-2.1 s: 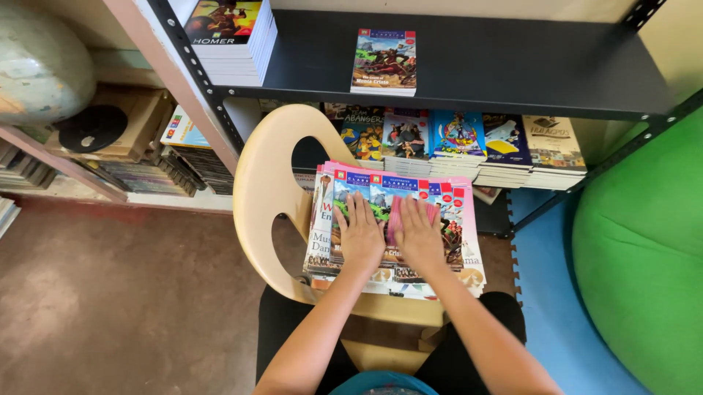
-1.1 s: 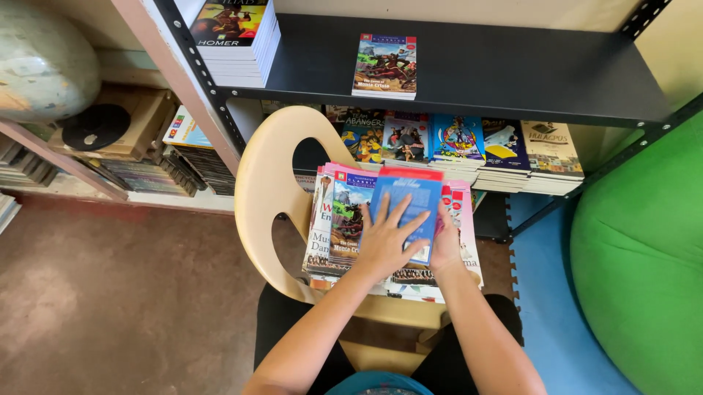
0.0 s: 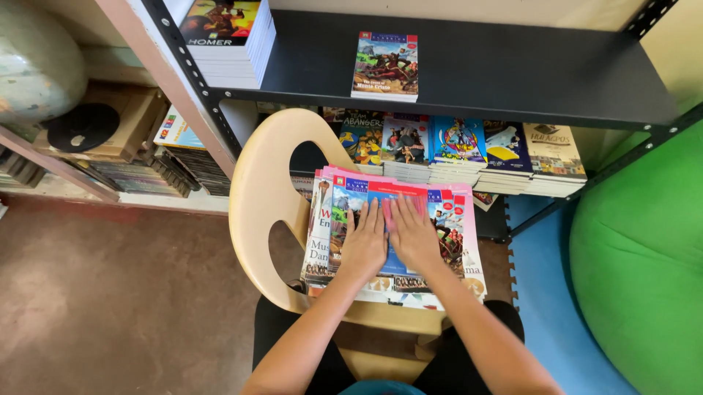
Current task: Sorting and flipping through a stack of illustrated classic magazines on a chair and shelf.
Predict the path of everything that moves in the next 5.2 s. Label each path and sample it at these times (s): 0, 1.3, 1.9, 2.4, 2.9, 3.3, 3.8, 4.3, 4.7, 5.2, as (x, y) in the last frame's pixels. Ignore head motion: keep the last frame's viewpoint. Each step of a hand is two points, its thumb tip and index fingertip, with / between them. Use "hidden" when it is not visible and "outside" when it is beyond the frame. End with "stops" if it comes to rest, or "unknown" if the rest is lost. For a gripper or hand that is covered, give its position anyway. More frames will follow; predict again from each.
Monte Cristo paperback book: (395, 228) (398, 232) (395, 229) (394, 229) (397, 229) (395, 230) (393, 228) (392, 233) (381, 219) (409, 215)
pink plaid cloth: (404, 214) (417, 194) (403, 242) (398, 239) (388, 200) (386, 200) (386, 245) (415, 241) (419, 221) (421, 205)
left hand: (387, 236)/(382, 209) (386, 234)/(383, 209) (385, 218)/(379, 198) (409, 241)/(402, 214) (407, 209)/(406, 181) (403, 208)/(401, 181) (400, 251)/(372, 220) (431, 252)/(405, 220) (415, 240)/(401, 204) (396, 213)/(403, 202)
right hand: (391, 229)/(389, 201) (399, 201)/(407, 179) (381, 245)/(377, 222) (415, 234)/(413, 212) (413, 236)/(412, 216) (413, 236)/(413, 217) (413, 236)/(427, 224) (416, 221)/(417, 219) (413, 219)/(427, 197) (433, 200)/(438, 182)

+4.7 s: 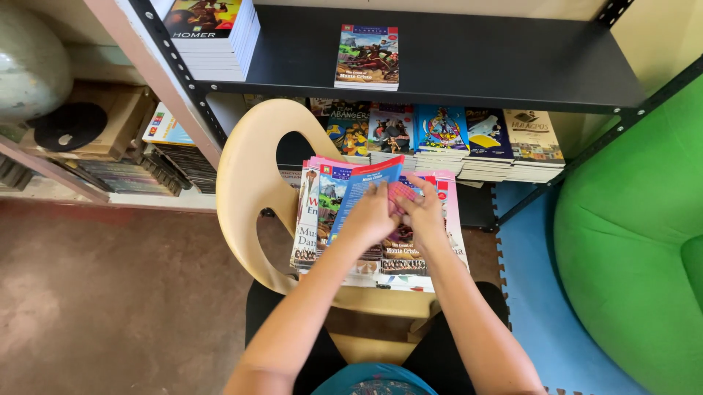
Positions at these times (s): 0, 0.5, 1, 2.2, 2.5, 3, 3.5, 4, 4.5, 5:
Monte Cristo paperback book: (366, 200) (391, 192) (394, 197) (393, 199) (395, 199) (397, 197) (397, 204) (399, 209) (396, 205) (392, 198)
pink plaid cloth: (402, 200) (401, 181) (383, 188) (385, 188) (412, 188) (456, 189) (370, 180) (403, 177) (430, 189) (415, 212)
left hand: (399, 219)/(385, 185) (379, 192)/(385, 181) (380, 210)/(379, 171) (365, 187)/(368, 184) (366, 188)/(368, 188) (362, 197)/(362, 190) (386, 206)/(375, 199) (379, 204)/(376, 190) (368, 198)/(365, 182) (376, 191)/(367, 170)
right hand: (396, 198)/(409, 177) (412, 176)/(416, 158) (387, 197)/(388, 176) (374, 198)/(384, 182) (401, 196)/(410, 181) (449, 190)/(457, 180) (358, 197)/(367, 171) (394, 190)/(403, 171) (428, 184)/(427, 177) (410, 206)/(410, 197)

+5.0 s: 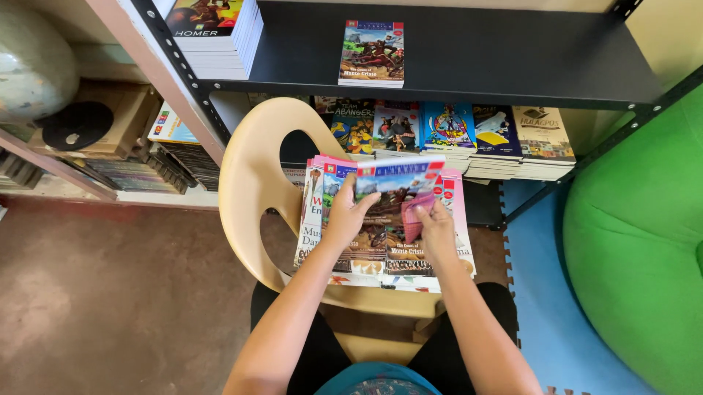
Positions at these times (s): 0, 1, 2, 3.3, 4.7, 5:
Monte Cristo paperback book: (397, 201) (383, 206) (376, 167) (372, 75) (373, 48) (372, 43)
left hand: (380, 194)/(370, 173) (375, 203)/(352, 183) (376, 184)/(386, 164) (375, 112)/(370, 94) (372, 85)/(369, 64) (374, 76)/(375, 52)
right hand: (415, 209)/(414, 200) (398, 248)/(389, 218) (396, 191)/(387, 179) (376, 117)/(377, 92) (379, 84)/(377, 61) (379, 79)/(376, 50)

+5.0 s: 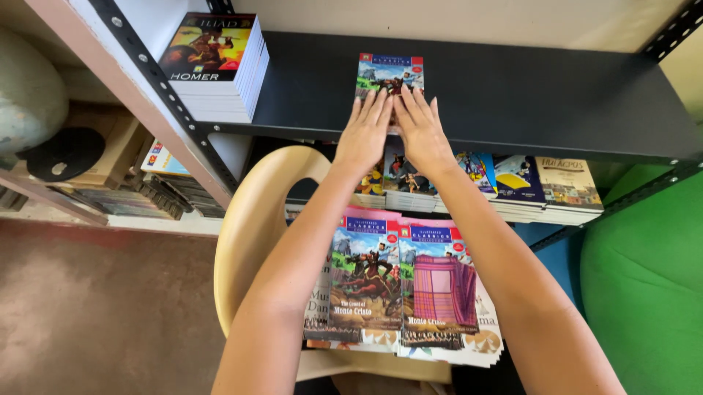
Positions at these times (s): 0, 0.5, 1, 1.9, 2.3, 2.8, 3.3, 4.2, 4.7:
pink plaid cloth: (443, 289) (443, 289) (442, 299) (439, 253) (445, 304) (441, 260) (445, 290) (424, 320) (417, 265)
left hand: (391, 125)/(393, 98) (411, 232)/(417, 203) (417, 288)/(408, 259) (416, 292)/(410, 265) (416, 293)/(410, 264) (417, 291)/(412, 263) (416, 292)/(412, 264) (425, 305)/(425, 274) (444, 284)/(439, 251)
right hand: (396, 129)/(395, 98) (421, 234)/(418, 203) (419, 302)/(432, 274) (420, 254)/(426, 228) (427, 308)/(430, 278) (422, 264)/(424, 235) (428, 292)/(432, 264) (451, 292)/(449, 267) (452, 291)/(449, 267)

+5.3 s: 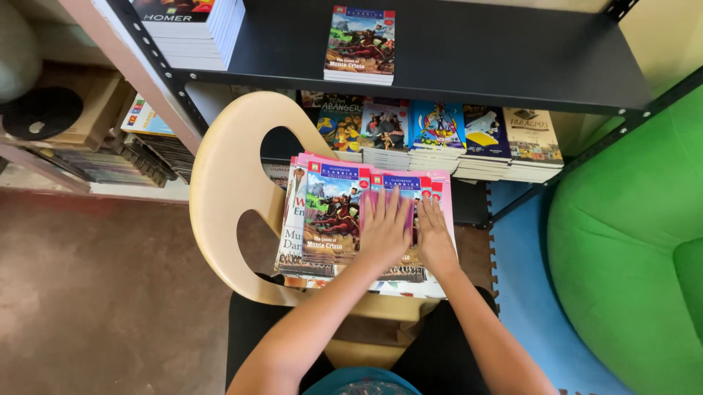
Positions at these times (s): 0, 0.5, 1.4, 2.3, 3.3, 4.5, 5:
Monte Cristo paperback book: (394, 219) (394, 219) (394, 219) (404, 224) (408, 222) (372, 213) (371, 212)
pink plaid cloth: (386, 217) (388, 207) (418, 225) (421, 224) (419, 222) (427, 210) (389, 224)
left hand: (407, 228)/(408, 199) (410, 217)/(411, 189) (417, 228)/(422, 202) (394, 194)/(381, 194) (399, 187)/(393, 195) (378, 223)/(366, 198) (365, 224)/(362, 196)
right hand: (418, 225)/(418, 204) (418, 226)/(417, 204) (437, 219)/(448, 198) (390, 236)/(406, 212) (392, 233)/(405, 209) (432, 206)/(433, 202) (372, 246)/(368, 215)

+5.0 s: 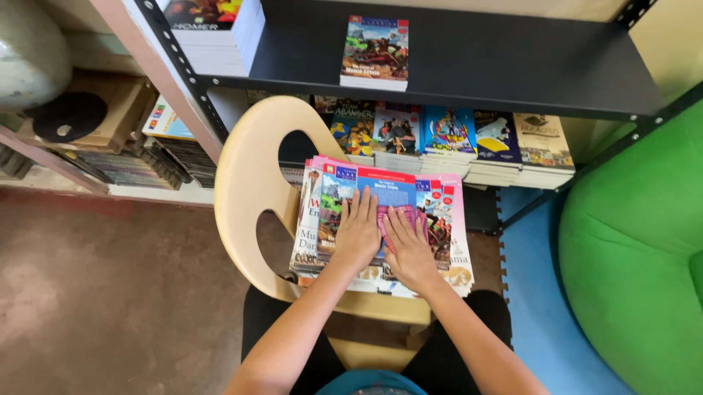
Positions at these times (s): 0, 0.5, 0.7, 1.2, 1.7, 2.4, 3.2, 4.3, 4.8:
pink plaid cloth: (402, 227) (401, 180) (404, 193) (402, 218) (406, 201) (391, 228) (380, 209) (376, 246) (381, 188)
left hand: (379, 226)/(376, 199) (380, 227)/(377, 200) (380, 227)/(377, 199) (379, 230)/(377, 201) (379, 227)/(377, 199) (368, 198)/(361, 176) (400, 215)/(399, 185) (396, 264)/(395, 232) (399, 198)/(398, 172)
right hand: (385, 247)/(382, 218) (388, 196)/(387, 170) (390, 210)/(387, 185) (391, 237)/(385, 212) (395, 219)/(390, 192) (356, 255)/(358, 214) (410, 236)/(406, 212) stops

